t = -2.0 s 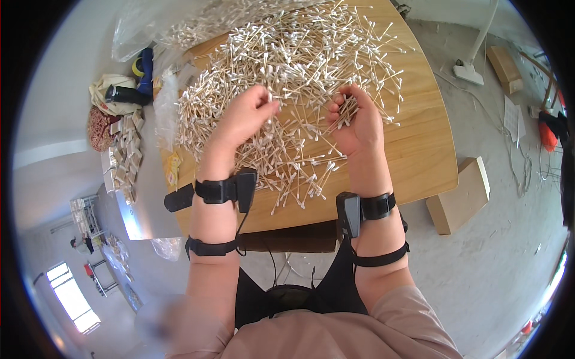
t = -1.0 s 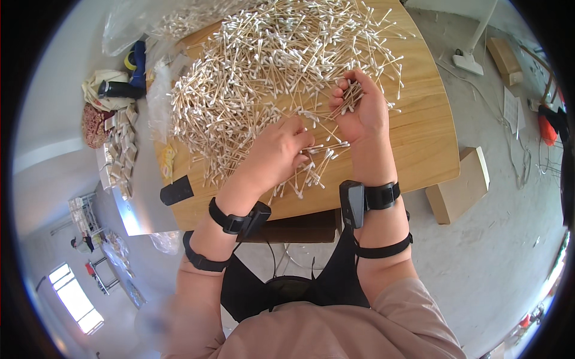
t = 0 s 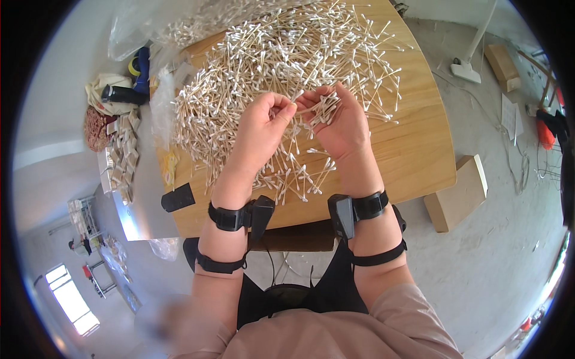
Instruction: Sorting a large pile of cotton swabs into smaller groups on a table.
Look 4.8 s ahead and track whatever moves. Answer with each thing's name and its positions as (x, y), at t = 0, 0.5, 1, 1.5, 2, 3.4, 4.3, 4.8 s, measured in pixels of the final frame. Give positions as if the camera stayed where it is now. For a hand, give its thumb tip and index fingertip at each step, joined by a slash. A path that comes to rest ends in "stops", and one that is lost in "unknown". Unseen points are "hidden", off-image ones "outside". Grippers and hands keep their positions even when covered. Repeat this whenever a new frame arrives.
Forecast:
bunch of cotton swabs: (325, 108) (347, 107) (340, 108) (343, 108) (341, 108) (310, 111) (316, 110) (333, 110)
left hand: (293, 107)/(289, 108) (221, 114)/(221, 109) (222, 94)/(219, 92) (299, 113)/(300, 95) (219, 88)/(216, 80) (290, 105)/(288, 106) (253, 82)/(255, 68) (222, 126)/(224, 123)
right hand: (341, 85)/(327, 91) (354, 82)/(346, 92) (346, 83)/(337, 92) (349, 84)/(341, 92) (345, 84)/(338, 91) (324, 87)/(312, 94) (328, 85)/(315, 92) (335, 80)/(331, 100)

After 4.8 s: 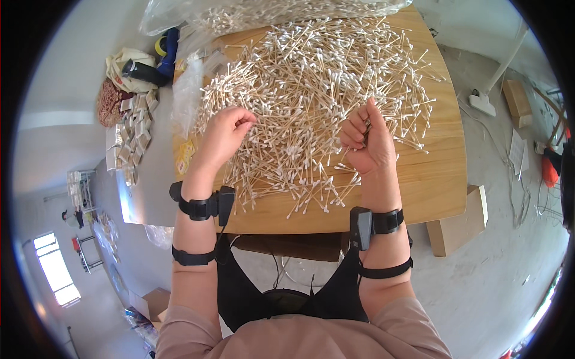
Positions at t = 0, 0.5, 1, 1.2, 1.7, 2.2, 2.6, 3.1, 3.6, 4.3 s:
bunch of cotton swabs: (367, 128) (364, 131) (366, 132) (364, 132) (344, 129) (364, 126) (343, 127) (356, 127) (350, 128) (333, 131)
left hand: (251, 124)/(253, 121) (275, 136)/(264, 132) (258, 110)/(252, 108) (254, 103)/(248, 99) (316, 119)/(313, 114) (301, 118)/(294, 113) (307, 92)/(303, 92) (210, 86)/(206, 84) (216, 88)/(210, 89) (303, 118)/(297, 117)
right hand: (373, 99)/(367, 118) (369, 100)/(364, 118) (371, 101)/(366, 118) (370, 101)/(363, 117) (360, 104)/(345, 113) (374, 101)/(362, 112) (362, 101)/(340, 109) (356, 106)/(347, 101) (348, 109)/(338, 98) (347, 105)/(329, 111)

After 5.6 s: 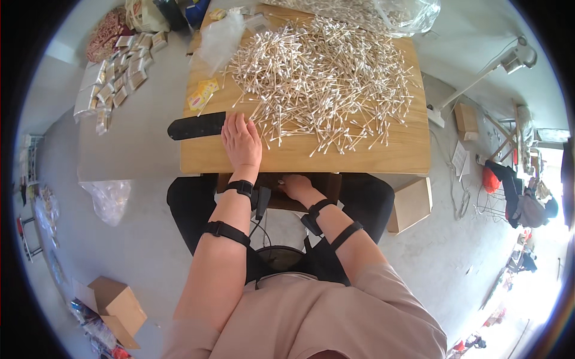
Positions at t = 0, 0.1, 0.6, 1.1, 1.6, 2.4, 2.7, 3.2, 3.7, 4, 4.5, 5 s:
small bunch of cotton swabs: hidden hidden hidden (272, 106) (314, 145) hidden hidden hidden hidden hidden hidden hidden
small bunch of cotton swabs: hidden hidden hidden hidden hidden hidden (286, 67) (313, 63) (292, 70) (314, 70) (302, 56) (317, 64)
left hand: (251, 123)/(241, 113) (253, 123)/(242, 113) (255, 123)/(244, 115) (256, 125)/(246, 116) (254, 123)/(245, 114) (236, 118)/(226, 107) stops
right hand: (279, 190)/(284, 183) (280, 190)/(285, 179) (287, 134)/(288, 133) (278, 107)/(280, 103) (308, 147)/(308, 144) (297, 115)/(298, 103) (283, 67)/(285, 66) (311, 52)/(310, 53) (285, 72)/(294, 74) (310, 66)/(311, 70) (293, 56)/(298, 59) (312, 63)/(311, 65)

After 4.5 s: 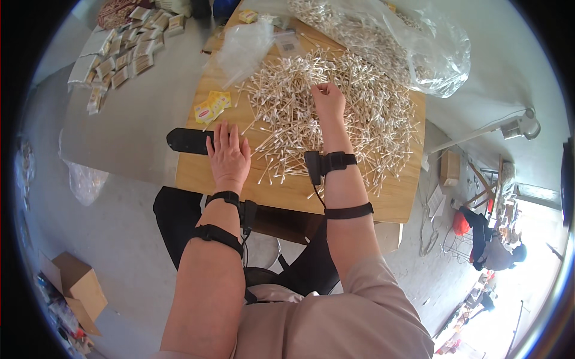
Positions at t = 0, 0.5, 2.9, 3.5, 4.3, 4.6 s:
small bunch of cotton swabs: (322, 88) (335, 102) (335, 99) (346, 119) (355, 141) (268, 229)
right hand: (313, 87)/(317, 90) (330, 100)/(328, 101) (325, 99)/(330, 97) (346, 109)/(344, 115) (362, 123)/(355, 134) (262, 235)/(266, 236)

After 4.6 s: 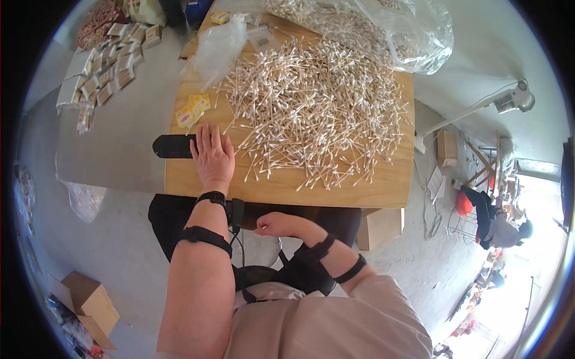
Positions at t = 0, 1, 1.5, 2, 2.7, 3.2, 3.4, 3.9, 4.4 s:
small bunch of cotton swabs: hidden hidden (277, 72) (311, 66) (291, 56) (316, 65) (315, 71) (279, 74) (283, 72)
right hand: (256, 233)/(261, 234) (280, 100)/(279, 97) (282, 77)/(275, 71) (310, 49)/(306, 52) (290, 59)/(295, 58) (315, 49)/(313, 51) (315, 53)/(309, 54) (277, 78)/(275, 76) (316, 105)/(310, 100)

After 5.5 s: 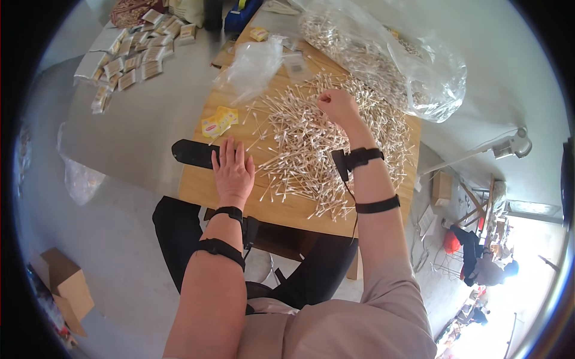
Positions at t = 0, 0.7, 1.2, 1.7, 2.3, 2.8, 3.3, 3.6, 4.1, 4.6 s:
small bunch of cotton swabs: (325, 99) (337, 102) (344, 111) (356, 121) (330, 124) (332, 159) (303, 110) (313, 111) (346, 113) (271, 224)
right hand: (321, 105)/(322, 101) (329, 101)/(334, 105) (344, 100)/(341, 102) (362, 110)/(354, 113) (323, 127)/(326, 123) (331, 160)/(326, 153) (306, 111)/(300, 107) (307, 114)/(307, 111) (336, 110)/(336, 112) (268, 221)/(271, 228)

